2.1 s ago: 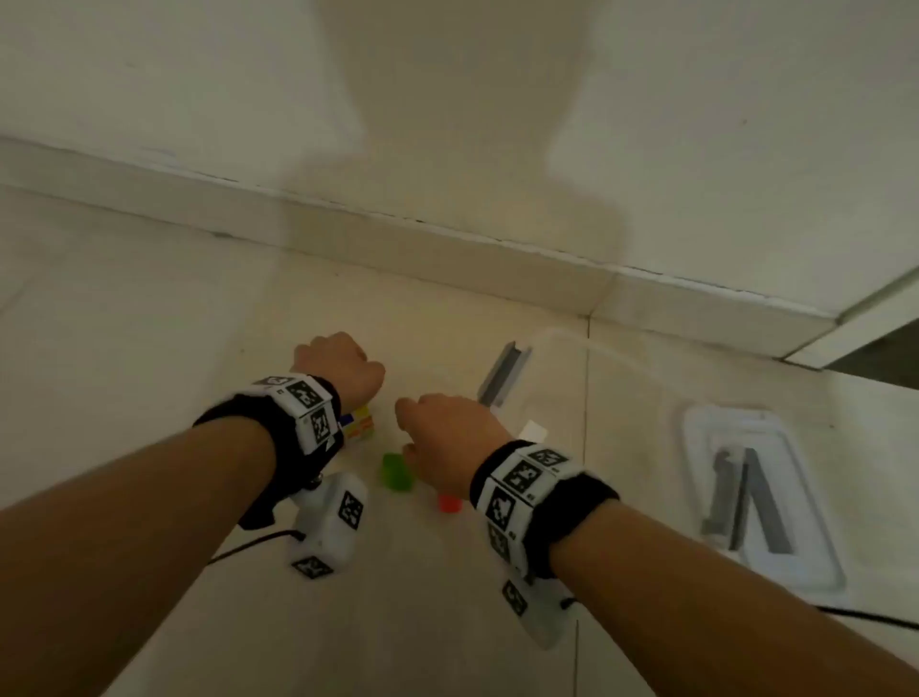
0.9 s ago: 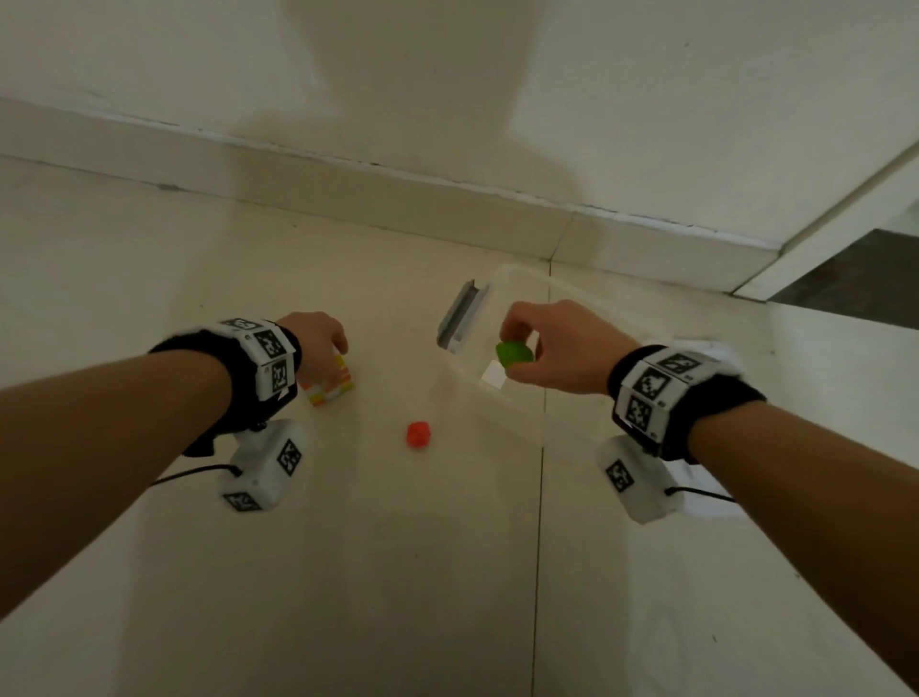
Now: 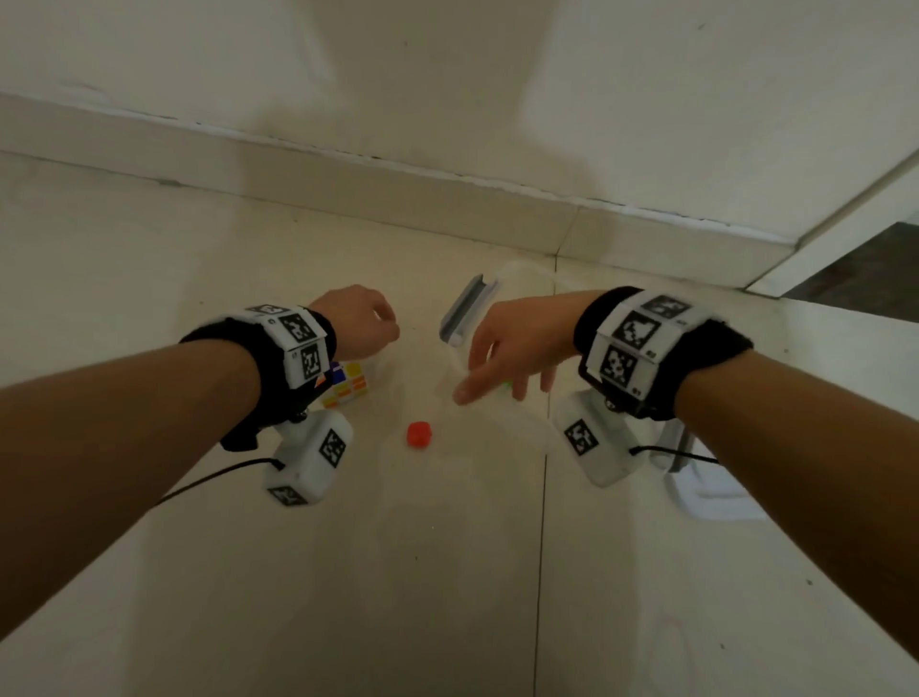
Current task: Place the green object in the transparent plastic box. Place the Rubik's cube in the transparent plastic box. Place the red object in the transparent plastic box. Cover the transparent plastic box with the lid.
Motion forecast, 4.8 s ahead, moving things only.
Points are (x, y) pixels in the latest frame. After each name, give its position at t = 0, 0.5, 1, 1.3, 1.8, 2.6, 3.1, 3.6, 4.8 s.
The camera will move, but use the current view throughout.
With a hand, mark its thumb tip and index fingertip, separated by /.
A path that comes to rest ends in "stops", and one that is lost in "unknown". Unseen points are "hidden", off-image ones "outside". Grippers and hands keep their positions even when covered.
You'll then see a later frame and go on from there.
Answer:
green lime-shaped toy: (497, 383) (494, 394) (490, 406) stops
Rubik's cube: (343, 382) (339, 388) (429, 256) (496, 326) (555, 404) stops
small red ball: (418, 434) (418, 434) (418, 434) (418, 434) (418, 434) (414, 441) (428, 274) (511, 407) (539, 438)
transparent plastic box: (560, 365) (560, 365) (560, 365) (560, 365) (560, 365) (560, 365) (560, 365) (560, 365) (577, 392)
left hand: (401, 324)/(391, 320) (353, 377)/(352, 337) (420, 228)/(429, 237) (475, 264)/(470, 290) (384, 378)/(387, 377) (415, 450)/(413, 449) (426, 265)/(436, 283) (419, 313)/(410, 315) (452, 365)/(438, 370)
right hand: (455, 391)/(484, 386) (460, 454)/(487, 437) (413, 299)/(442, 209) (500, 353)/(512, 296) (547, 434)/(567, 378) (512, 331)/(564, 340) (402, 297)/(408, 242) (509, 431)/(506, 404) (695, 301)/(706, 315)

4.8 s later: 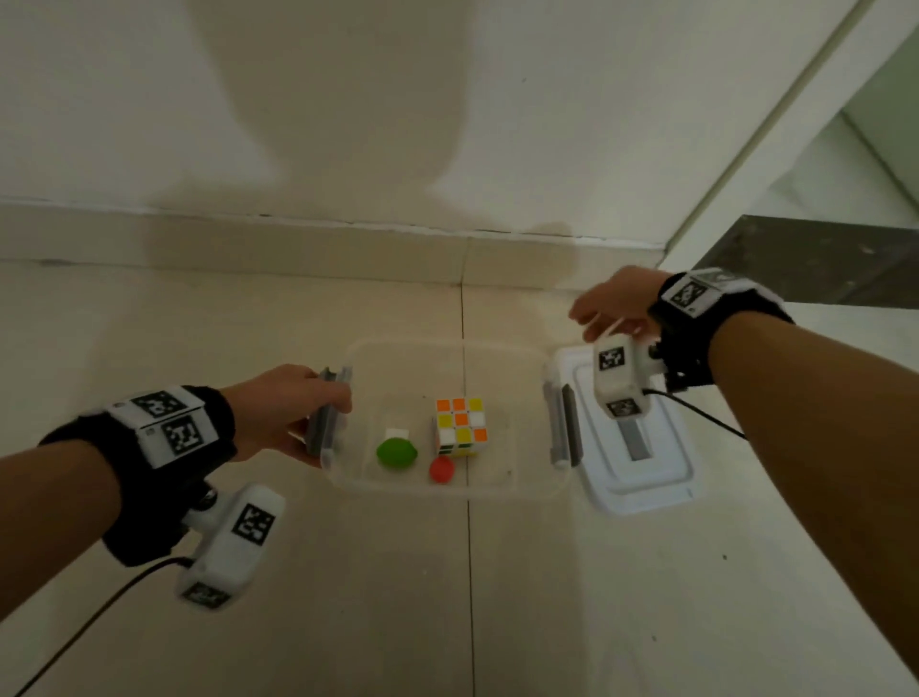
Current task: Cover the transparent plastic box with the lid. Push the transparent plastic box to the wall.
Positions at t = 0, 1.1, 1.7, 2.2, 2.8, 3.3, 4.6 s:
transparent plastic box: (449, 420) (457, 411) (442, 474) (451, 475) stops
white lid with gray handle: (627, 430) (624, 336) (435, 396) (444, 412) (452, 408) (445, 408) (450, 414)
left hand: (348, 409)/(340, 415) (355, 409)/(351, 415) (323, 340)/(345, 394) (355, 388)/(355, 409) (367, 395)/(357, 408) (362, 398)/(344, 418) (371, 389)/(341, 412)
right hand: (574, 313)/(584, 325) (606, 329)/(645, 319) (434, 406)/(440, 365) (439, 405)/(434, 386) (485, 360)/(488, 348) (529, 388)/(553, 380) (482, 395)/(510, 333)

